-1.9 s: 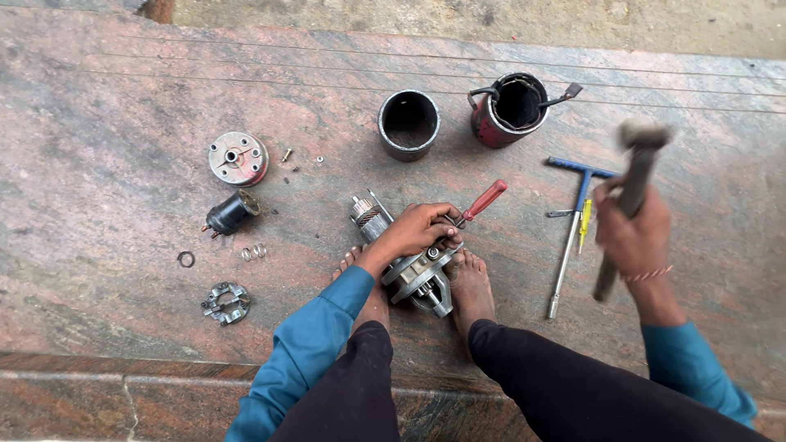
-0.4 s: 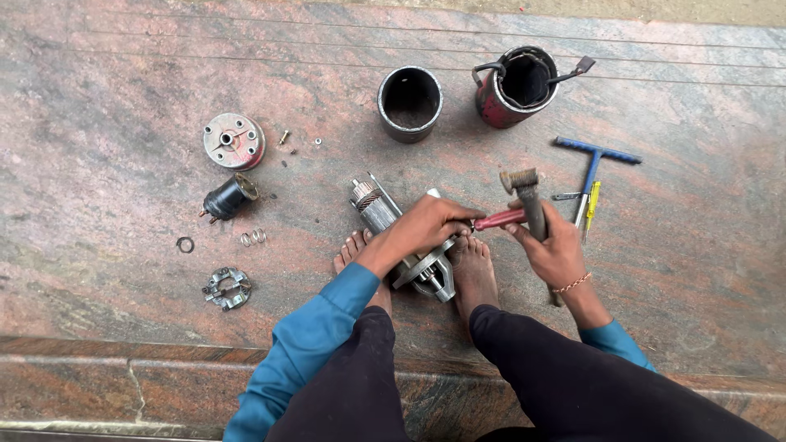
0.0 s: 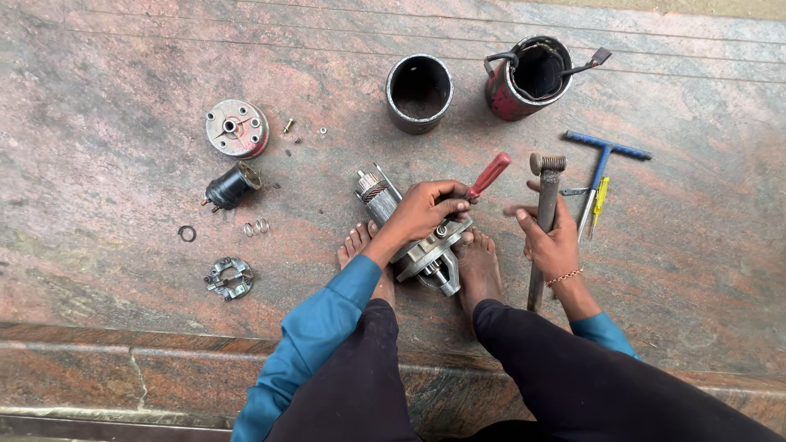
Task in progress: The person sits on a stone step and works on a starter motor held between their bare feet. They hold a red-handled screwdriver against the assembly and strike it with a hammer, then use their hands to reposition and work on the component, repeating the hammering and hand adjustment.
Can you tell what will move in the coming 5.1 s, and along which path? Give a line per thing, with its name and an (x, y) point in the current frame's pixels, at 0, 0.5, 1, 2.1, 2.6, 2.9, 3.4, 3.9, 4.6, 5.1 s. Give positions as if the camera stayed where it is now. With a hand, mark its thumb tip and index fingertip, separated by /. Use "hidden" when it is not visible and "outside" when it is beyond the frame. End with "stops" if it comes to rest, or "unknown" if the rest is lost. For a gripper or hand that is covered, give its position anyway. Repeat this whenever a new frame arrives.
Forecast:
metal hammer: (544, 223) (544, 239) (544, 239) (562, 219) (586, 214) (579, 210) (637, 99) (575, 171) (557, 215) (535, 149)
red-handled screwdriver: (476, 189) (484, 190) (483, 190) (491, 197) (472, 178) (467, 176) (466, 175) (444, 167) (459, 177) (458, 183)
left hand: (465, 201)/(475, 195) (470, 201)/(478, 194) (468, 199)/(477, 195) (466, 210)/(471, 207) (458, 196)/(465, 193) (457, 197)/(462, 192) (455, 195)/(458, 194) (443, 191)/(449, 186) (454, 199)/(458, 190) (451, 205)/(450, 196)
right hand: (522, 218)/(533, 190) (523, 234)/(530, 215) (527, 234)/(532, 215) (465, 273)/(461, 233) (473, 274)/(461, 226) (467, 271)/(462, 230) (469, 268)/(465, 233) (471, 267)/(466, 235) (470, 273)/(463, 238) (471, 277)/(464, 240)

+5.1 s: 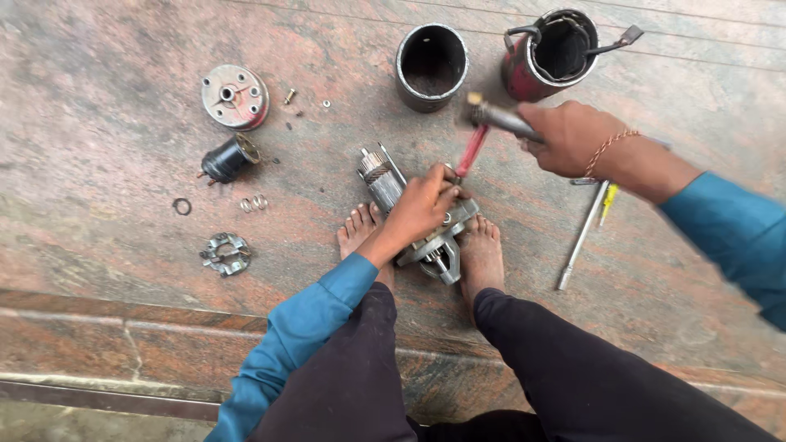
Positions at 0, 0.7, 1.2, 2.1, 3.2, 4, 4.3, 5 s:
metal hammer: (547, 133) (548, 223) hidden hidden (545, 239) stops
red-handled screwdriver: (465, 165) (460, 175) (462, 192) (456, 210) (451, 204) (463, 199) (475, 203) (457, 209)
left hand: (457, 187)/(456, 178) (455, 191)/(457, 186) (457, 205)/(452, 193) (431, 177)/(443, 157) (441, 214)/(448, 208) (455, 208)/(460, 198) (459, 214)/(464, 204) (453, 220)/(457, 210)
right hand: (471, 261)/(466, 224) (525, 207)/(543, 183) (500, 159)/(481, 177) (472, 171)/(493, 205) (445, 234)/(444, 213) (458, 174)/(473, 207) (491, 154)/(480, 190) (448, 190)/(476, 218)

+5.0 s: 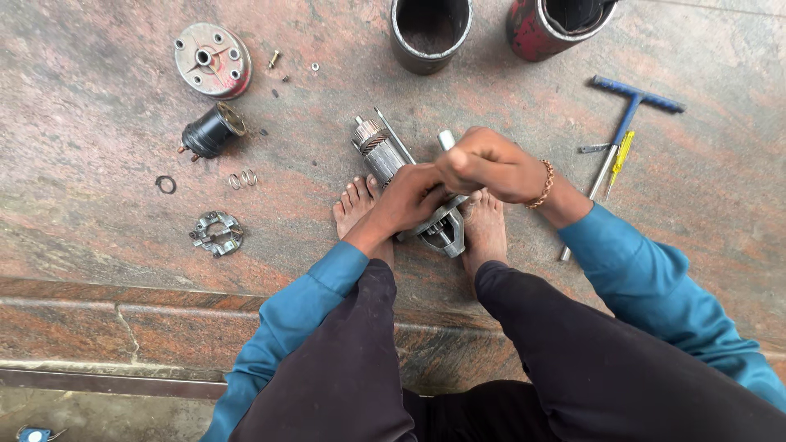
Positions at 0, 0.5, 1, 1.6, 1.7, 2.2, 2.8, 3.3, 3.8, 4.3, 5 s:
red-handled screwdriver: (457, 179) (468, 157) (464, 158) (456, 171) (457, 171) (466, 180) (461, 183) (460, 177) (475, 169) (463, 179) (456, 175)
right hand: (449, 160)/(478, 188) (454, 171)/(466, 147) (477, 147)/(461, 173) (464, 145)/(449, 149) (468, 147)/(455, 151) (492, 140)/(495, 166) (464, 153)/(482, 182) (471, 145)/(472, 145) (481, 134)/(489, 178) (479, 141)/(465, 162) (453, 148)/(460, 178)

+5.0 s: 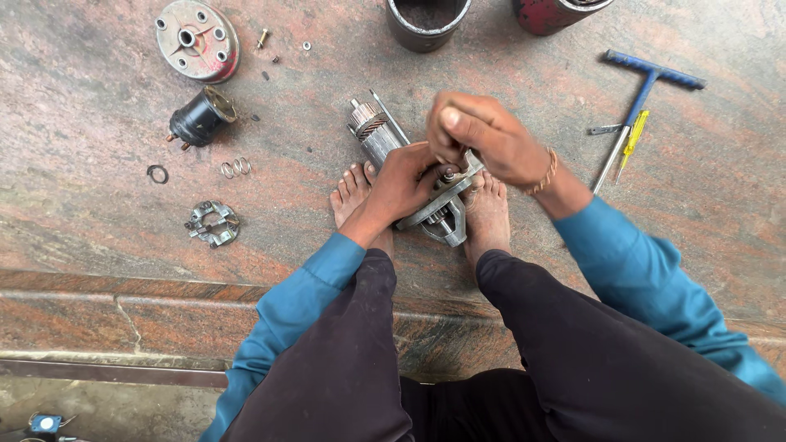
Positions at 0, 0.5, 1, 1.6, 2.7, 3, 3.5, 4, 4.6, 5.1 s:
red-handled screwdriver: (454, 155) (458, 158) (471, 176) (475, 151) (461, 157) (460, 171) (449, 129) (450, 136) (451, 145) hidden
starter motor armature and drive housing: (413, 178) (413, 177) (414, 177) (413, 177) (413, 179) (413, 177) (410, 157) (411, 156) (412, 162) (414, 163)
left hand: (449, 169)/(454, 160) (448, 171)/(451, 160) (448, 180)/(457, 164) (448, 175)/(457, 161) (456, 174)/(456, 163) (445, 177)/(456, 162) (433, 141)/(439, 120) (435, 148)/(441, 135) (446, 143)/(443, 141) (445, 148)/(448, 138)
right hand: (451, 124)/(459, 158) (458, 130)/(488, 167) (476, 139)/(486, 184) (494, 109)/(477, 167) (479, 115)/(466, 137) (450, 149)/(470, 179) (446, 133)/(463, 105) (444, 149)/(421, 131) (453, 159)/(466, 124) (465, 163)/(443, 163)

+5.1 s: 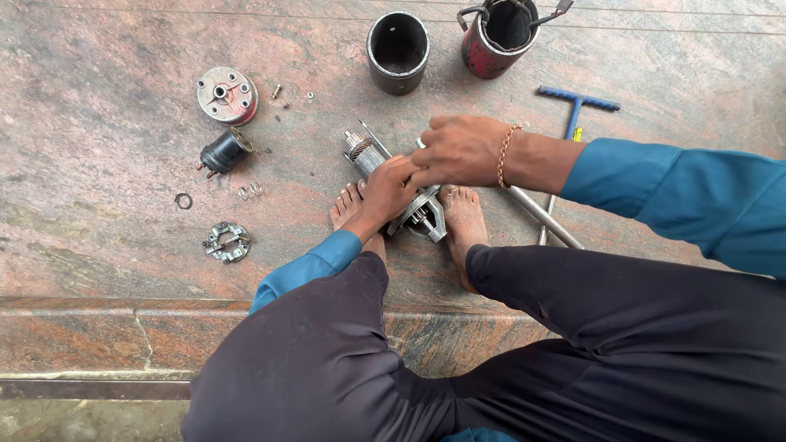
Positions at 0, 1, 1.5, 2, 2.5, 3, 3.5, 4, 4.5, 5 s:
right hand: (437, 177)/(419, 179) (437, 171)/(429, 162) (441, 176)/(445, 169) (434, 181)/(443, 156) (437, 169)/(428, 170) (429, 158)/(449, 149) (434, 171)/(432, 165) (430, 164)/(450, 153) (423, 161)/(443, 155) (431, 174)/(433, 168)

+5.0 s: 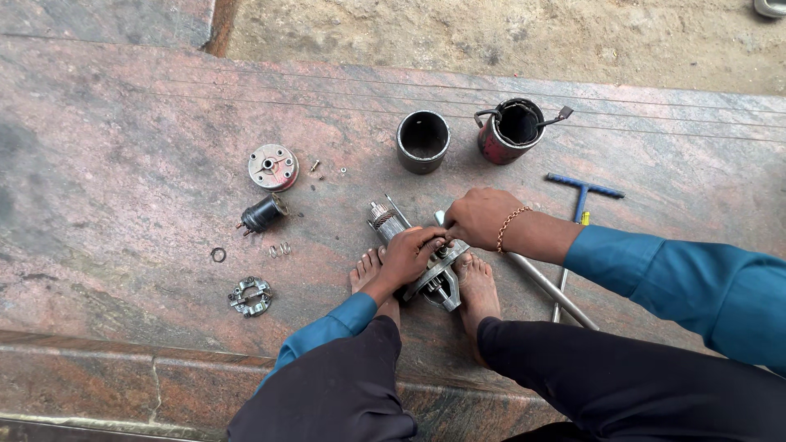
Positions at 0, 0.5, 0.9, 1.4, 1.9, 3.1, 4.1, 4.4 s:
red-handled screwdriver: (448, 233) (448, 235) (448, 236) (449, 237) hidden (470, 218) (534, 270) (535, 277)
left hand: (441, 241)/(444, 231) (434, 252)/(440, 246) (440, 247)/(446, 246) (441, 249)/(451, 240) (441, 252)/(444, 247) (446, 260)/(449, 245) (443, 249)/(438, 237) (438, 256)/(444, 240)
right hand: (450, 235)/(451, 229) (456, 252)/(462, 247) (444, 245)/(443, 225) (449, 243)/(461, 233) (450, 239)/(439, 231) (480, 211)/(478, 211) (516, 276)/(537, 274) (518, 278)/(533, 269)

